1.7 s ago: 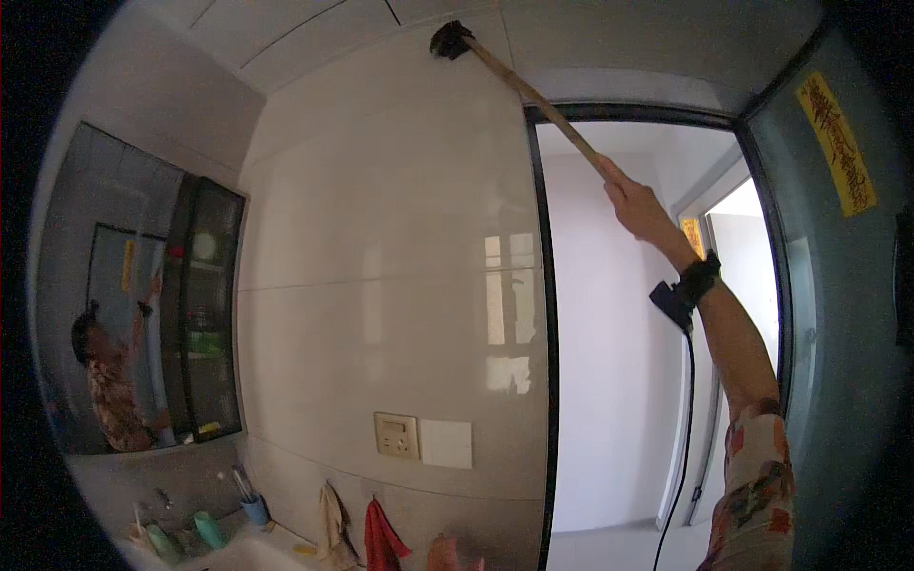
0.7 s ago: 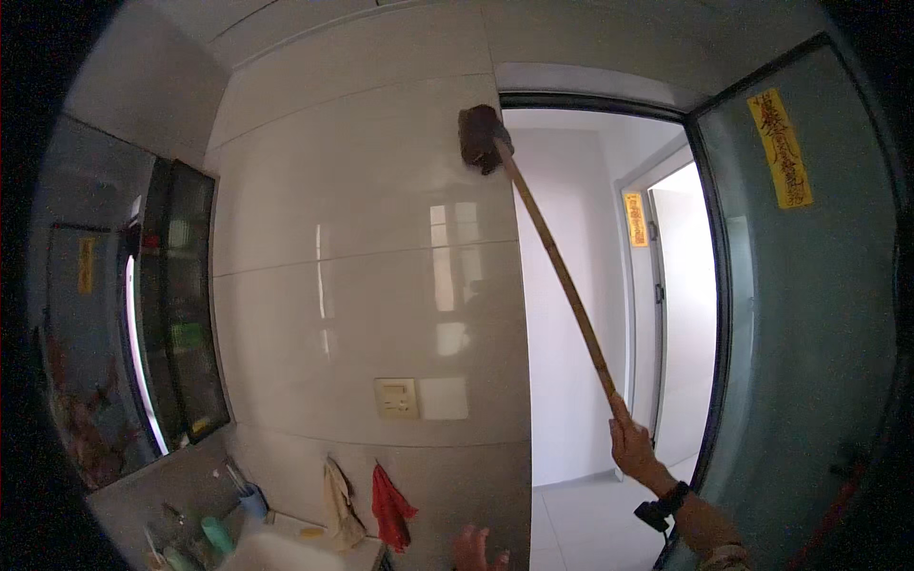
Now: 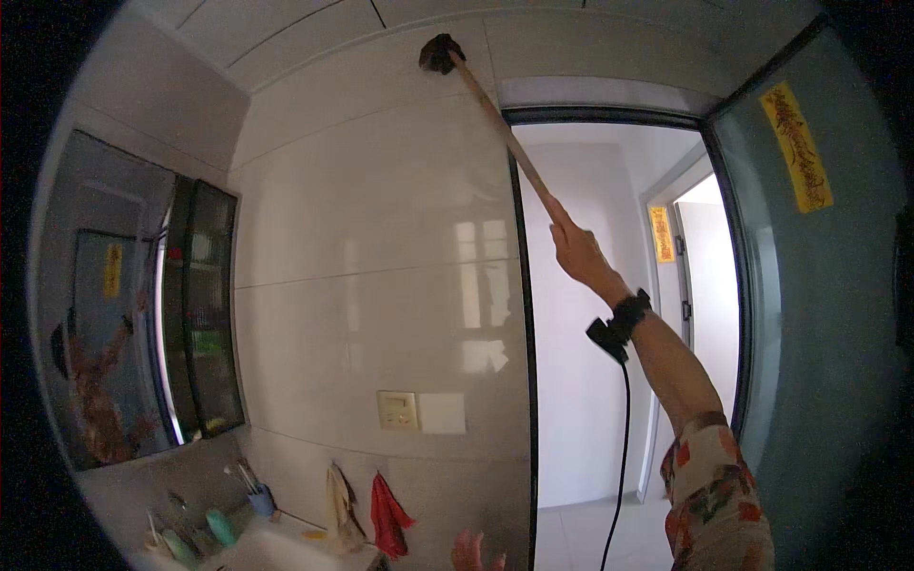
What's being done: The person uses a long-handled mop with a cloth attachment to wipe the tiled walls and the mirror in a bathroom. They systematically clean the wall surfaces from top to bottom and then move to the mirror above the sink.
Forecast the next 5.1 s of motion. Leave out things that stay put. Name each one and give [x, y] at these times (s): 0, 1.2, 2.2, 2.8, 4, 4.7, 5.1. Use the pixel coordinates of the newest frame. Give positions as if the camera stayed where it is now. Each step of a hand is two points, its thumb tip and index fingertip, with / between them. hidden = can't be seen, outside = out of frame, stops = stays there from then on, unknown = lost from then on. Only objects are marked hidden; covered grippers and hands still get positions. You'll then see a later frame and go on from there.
wooden-handled mop with dark cloth head: [506, 133] [542, 88] [579, 175] [581, 91] [613, 118] [657, 153] [657, 155]
left hand: [506, 558]/[483, 535] [491, 556]/[472, 533] [529, 540]/[517, 521] [530, 529]/[520, 511] [562, 531]/[548, 515] [602, 523]/[591, 508] [544, 439]/[521, 412]
right hand: [555, 230]/[555, 197] [595, 165]/[590, 137] [629, 291]/[631, 259] [628, 159]/[623, 133] [657, 197]/[657, 168] [696, 257]/[699, 230] [696, 265]/[700, 235]

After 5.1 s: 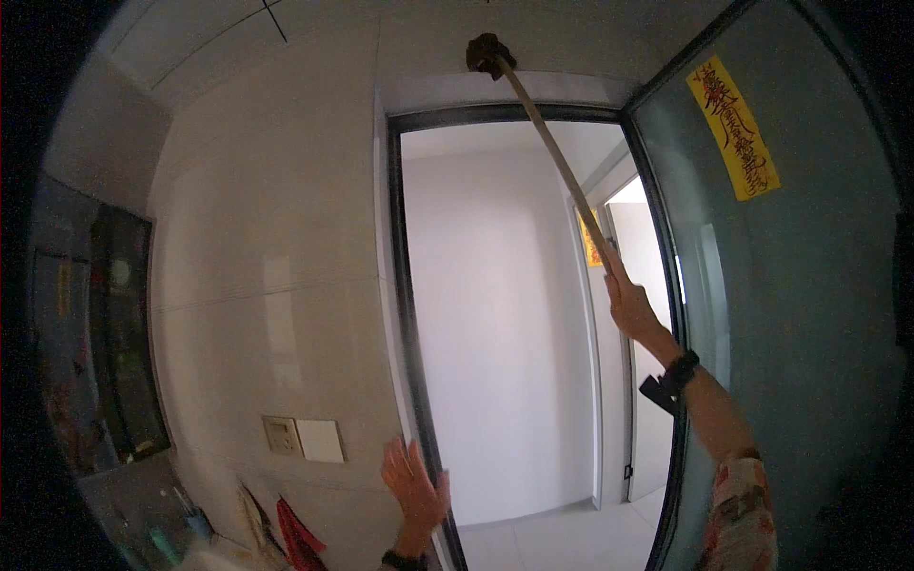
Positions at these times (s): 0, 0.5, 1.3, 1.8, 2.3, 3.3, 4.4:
wooden-handled mop with dark cloth head: [557, 157] [530, 88] [620, 172] [589, 105] [607, 133] [621, 101] [638, 108]
left hand: [443, 472]/[412, 445] [413, 448]/[397, 421] [410, 447]/[393, 424] [408, 449]/[392, 424] [407, 450]/[391, 427] stops
right hand: [608, 280]/[612, 246] [574, 165]/[574, 136] [665, 304]/[673, 272] [619, 185]/[619, 162] [639, 233]/[647, 205] [641, 170]/[645, 147] [655, 173]/[662, 147]

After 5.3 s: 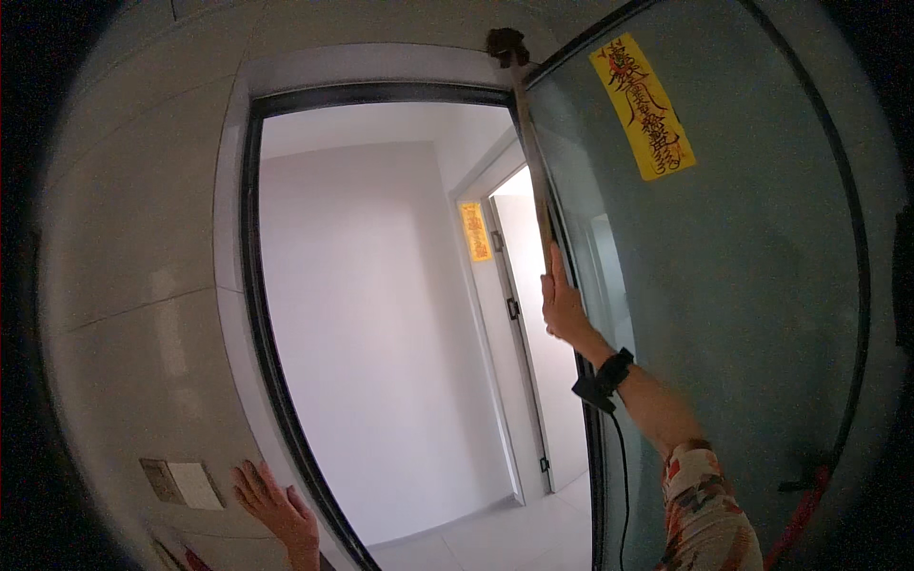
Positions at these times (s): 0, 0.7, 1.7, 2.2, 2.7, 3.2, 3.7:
wooden-handled mop with dark cloth head: [534, 160] [540, 130] [541, 92] [476, 148] [480, 193] [676, 269] [875, 343]
left hand: [283, 487]/[259, 463] [282, 491]/[258, 468] [282, 490]/[259, 467] [277, 499]/[257, 474] [288, 487]/[271, 464] [457, 541]/[437, 516] [791, 446]/[803, 413]
right hand: [546, 279]/[560, 247] [533, 197]/[537, 179] [533, 137]/[527, 137] [455, 208]/[460, 203] [487, 318]/[492, 287] [670, 505]/[659, 487] [808, 545]/[805, 545]

